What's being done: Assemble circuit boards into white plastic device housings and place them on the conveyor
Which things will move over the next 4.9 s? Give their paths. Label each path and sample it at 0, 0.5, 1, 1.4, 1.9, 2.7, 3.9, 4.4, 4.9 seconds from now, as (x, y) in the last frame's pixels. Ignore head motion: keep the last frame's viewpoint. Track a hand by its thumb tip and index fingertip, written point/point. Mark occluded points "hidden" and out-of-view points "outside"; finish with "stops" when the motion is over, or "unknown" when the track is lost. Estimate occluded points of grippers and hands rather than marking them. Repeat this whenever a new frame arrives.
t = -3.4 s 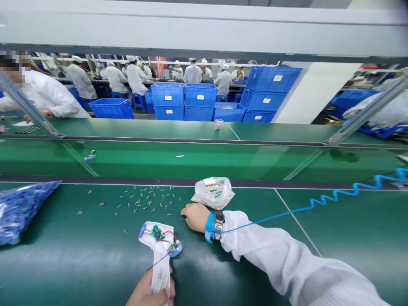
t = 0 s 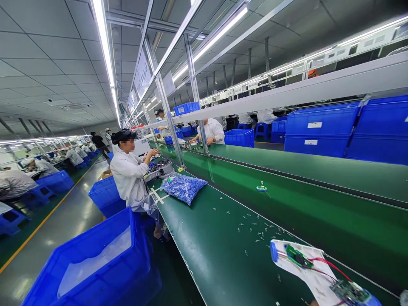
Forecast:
white device housing with circuit boards and blue display: hidden (332, 290) (407, 296) outside outside outside outside hidden hidden

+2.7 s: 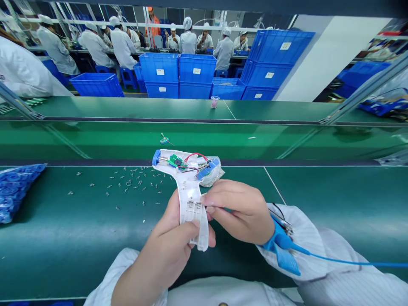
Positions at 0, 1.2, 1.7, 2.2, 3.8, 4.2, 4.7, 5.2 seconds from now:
white device housing with circuit boards and blue display: (187, 179) (195, 184) (203, 200) (210, 189) (226, 191) (224, 191) (223, 190) (219, 187)
small metal battery spring contact: (200, 204) (208, 218) hidden hidden hidden hidden hidden hidden
left hand: (205, 223)/(200, 188) (220, 225)/(202, 188) (220, 244)/(217, 216) (225, 243)/(228, 224) (239, 234)/(229, 244) (225, 225)/(222, 234) (218, 226)/(219, 236) (215, 221)/(210, 235)
right hand: (209, 201)/(202, 206) (212, 222)/(196, 208) (212, 251)/(226, 246) (251, 194)/(196, 179) (253, 157)/(195, 167) (231, 158)/(202, 154) (230, 160)/(203, 161) (228, 160)/(203, 157)

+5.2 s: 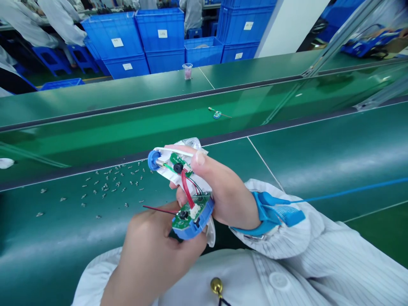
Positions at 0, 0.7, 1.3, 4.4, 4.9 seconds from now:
small green circuit board with metal sensor: (217, 113) (217, 113) (217, 113) (255, 113) (206, 147)
left hand: (192, 218)/(188, 235) (196, 220)/(196, 226) (196, 220)/(192, 237) unknown
right hand: (184, 151)/(162, 149) (187, 151)/(166, 146) (191, 152)/(167, 145) (258, 119)/(255, 120) unknown

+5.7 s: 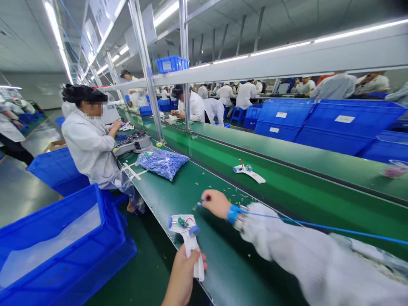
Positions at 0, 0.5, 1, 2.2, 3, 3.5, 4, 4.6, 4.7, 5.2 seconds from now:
white device housing with circuit boards and blue display: (188, 236) (198, 227) (307, 248) outside outside outside outside outside outside outside
small green circuit board with metal sensor: (200, 205) (184, 188) stops
left hand: (202, 245)/(199, 250) (211, 236)/(207, 238) (336, 297)/(319, 290) outside outside outside outside outside outside outside
right hand: (202, 202)/(203, 202) (217, 225)/(217, 227) (314, 206)/(276, 215) unknown

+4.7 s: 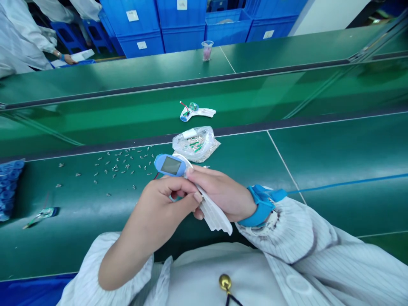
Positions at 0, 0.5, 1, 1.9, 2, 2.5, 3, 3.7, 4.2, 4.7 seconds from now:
white device housing with circuit boards and blue display: (190, 182) (191, 174) (191, 176) (191, 177) (191, 177) (197, 172) (197, 175) (196, 179) (194, 179) (193, 179)
small metal battery spring contact: hidden hidden (208, 199) (213, 209) (213, 209) (215, 207) (223, 213) (227, 215) (224, 212) (222, 209)
left hand: (200, 192)/(203, 204) (200, 189)/(202, 201) (209, 192)/(211, 212) (211, 205)/(216, 220) (211, 206)/(217, 220) (210, 208)/(220, 225) (209, 213)/(225, 233) (211, 218)/(224, 241) (210, 214)/(224, 231) (211, 208)/(219, 226)
right hand: (180, 169)/(182, 183) (189, 206)/(185, 190) (200, 210)/(178, 184) (208, 230)/(176, 179) (210, 231)/(175, 181) (228, 231)/(183, 167) (233, 237)/(178, 169) (235, 245)/(180, 180) (231, 238)/(181, 176) (225, 240)/(177, 174)

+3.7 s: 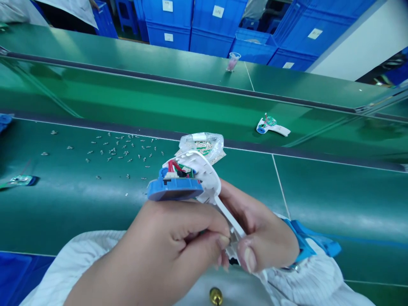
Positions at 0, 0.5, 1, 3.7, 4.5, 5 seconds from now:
white device housing with circuit boards and blue display: (207, 189) (207, 188) (205, 188) (328, 115) stops
white device housing with circuit boards and blue display: (272, 127) (272, 127) (272, 127) (341, 126) (345, 133) (282, 181)
small metal battery spring contact: (231, 235) (229, 231) (227, 227) hidden hidden hidden
left hand: (211, 234)/(224, 265) (210, 229)/(227, 254) (213, 223)/(222, 247) unknown
right hand: (248, 279)/(185, 183) (243, 269)/(187, 179) (238, 272)/(184, 176) (313, 124)/(315, 125) (338, 141)/(341, 143) (308, 195)/(302, 199)

